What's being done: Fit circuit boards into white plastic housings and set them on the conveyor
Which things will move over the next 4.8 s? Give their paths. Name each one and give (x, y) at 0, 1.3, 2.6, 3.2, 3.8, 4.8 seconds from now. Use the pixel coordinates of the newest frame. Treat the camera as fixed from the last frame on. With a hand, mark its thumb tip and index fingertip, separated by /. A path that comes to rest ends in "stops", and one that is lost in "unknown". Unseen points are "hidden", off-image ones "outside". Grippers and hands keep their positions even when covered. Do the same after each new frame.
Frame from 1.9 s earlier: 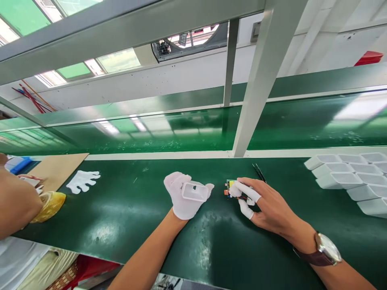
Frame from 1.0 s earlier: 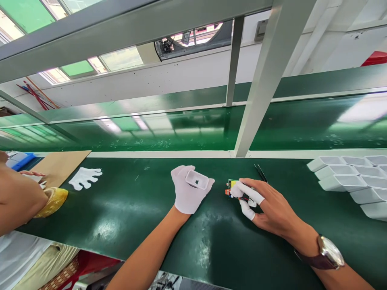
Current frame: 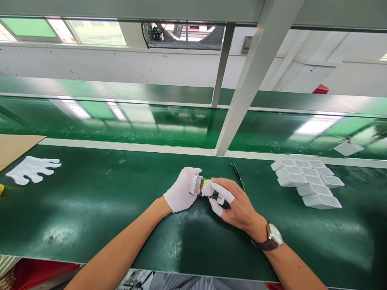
white plastic housing: (195, 184) (197, 187) (197, 187) (197, 187) (196, 187) (202, 190)
left hand: (194, 192)/(201, 171) (193, 195)/(202, 174) (199, 192)/(202, 179) (200, 192)/(201, 177) (201, 192)/(201, 176) (205, 193)/(209, 184)

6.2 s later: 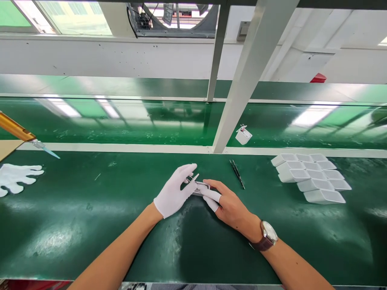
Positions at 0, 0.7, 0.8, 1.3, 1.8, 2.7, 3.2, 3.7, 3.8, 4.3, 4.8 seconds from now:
white plastic housing: (201, 189) (201, 188) (201, 189) (198, 191) (199, 190) (206, 182) (209, 179) (207, 181) (206, 184) (202, 185) (203, 187)
circuit board with white plug cap: (198, 187) (198, 185) (198, 186) (196, 188) (195, 188) (204, 179) (207, 175) (206, 177) (203, 180) (200, 185) (201, 187)
left hand: (194, 184)/(197, 169) (197, 188)/(200, 175) (198, 188)/(199, 179) (195, 187)/(196, 184) (194, 186)/(196, 183) (184, 207)/(187, 205) (179, 184)/(180, 187) (192, 183)/(188, 162) (198, 189)/(195, 166) (200, 191)/(198, 175) (199, 189)/(200, 180)
right hand: (210, 199)/(200, 188) (208, 197)/(198, 190) (207, 196)/(197, 189) (206, 196)/(194, 185) (206, 197)/(194, 187) (212, 189)/(207, 175) (215, 186)/(213, 171) (213, 188)/(211, 173) (212, 190)/(208, 177) (206, 197)/(208, 176) (207, 198)/(206, 178)

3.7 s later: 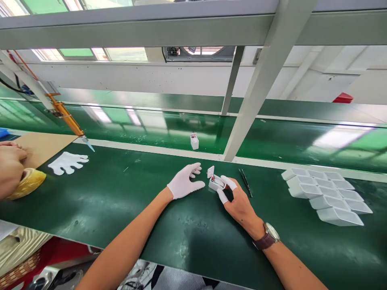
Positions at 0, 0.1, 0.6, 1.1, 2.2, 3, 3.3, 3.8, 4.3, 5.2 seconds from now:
white plastic housing: (216, 184) (215, 185) (212, 183) (214, 184) (214, 183) (214, 183) (214, 184) (215, 191) (212, 189) (180, 157)
circuit board with white plug cap: (215, 180) (213, 182) (210, 182) (212, 182) (211, 181) (211, 181) (212, 182) (212, 189) (208, 188) (177, 157)
left hand: (202, 183)/(200, 165) (207, 189)/(206, 170) (209, 191)/(208, 177) (209, 189)/(210, 182) (203, 189)/(207, 181) (203, 193)/(208, 180) (205, 193)/(206, 173) (204, 191)/(210, 169) (207, 195)/(208, 170) (185, 160)/(179, 159)
right hand: (221, 190)/(221, 177) (220, 192)/(217, 180) (214, 197)/(218, 178) (215, 199)/(216, 180) (217, 197)/(209, 187) (217, 201)/(208, 190) (216, 198)/(214, 181) (217, 197)/(214, 180) (217, 197)/(210, 187) (216, 198)/(210, 187)

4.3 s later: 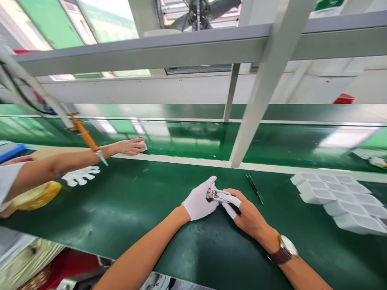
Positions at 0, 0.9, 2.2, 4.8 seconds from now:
white plastic housing: (221, 196) (191, 166) (122, 140) (122, 140)
circuit board with white plug cap: (218, 195) (184, 166) (179, 141) (179, 141)
left hand: (216, 203)/(215, 177) (192, 168)/(186, 167) (204, 175)/(201, 170) unknown
right hand: (226, 204)/(219, 194) (226, 206)/(219, 194) (297, 199)/(291, 189) (229, 205)/(220, 194)

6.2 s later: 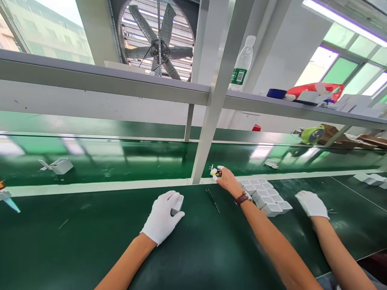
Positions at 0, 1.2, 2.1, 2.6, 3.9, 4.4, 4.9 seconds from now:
white plastic housing: (177, 206) (179, 202) (182, 212) stops
circuit board with white plug cap: (216, 173) (199, 224) (194, 203) (190, 205) (189, 206) (190, 207) (192, 208)
left hand: (179, 212)/(181, 197) (183, 215)/(176, 189) (185, 219)/(184, 202) (183, 218)/(184, 198) (184, 218)/(187, 202) (186, 218)/(187, 201) (189, 218)/(191, 205)
right hand: (215, 176)/(216, 170) (202, 229)/(195, 217) (199, 214)/(198, 197) (201, 218)/(195, 200) (200, 220)/(193, 201) (200, 221)/(192, 202) (198, 221)/(190, 202)

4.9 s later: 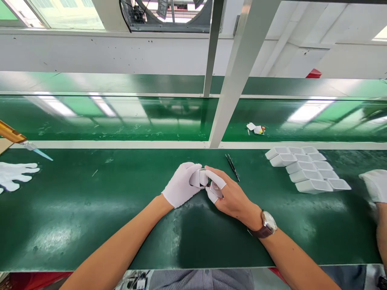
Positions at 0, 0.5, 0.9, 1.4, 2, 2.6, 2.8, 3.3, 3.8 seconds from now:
circuit board with white plug cap: (204, 179) (204, 179) (196, 177) (195, 178) (196, 177) (196, 175) (196, 178) (192, 176) (196, 177)
left hand: (203, 182)/(205, 171) (202, 185)/(206, 171) (196, 177)/(195, 162) (191, 178)/(196, 167) (193, 177)/(196, 167) (197, 180)/(199, 170) (197, 185)/(197, 174) stops
right hand: (212, 188)/(203, 170) (216, 181)/(207, 170) (209, 186)/(199, 176) (208, 187)/(198, 178) (207, 188)/(198, 181) (206, 186)/(197, 179) (205, 186)/(197, 177) (203, 183)/(195, 175) (209, 179)/(203, 178)

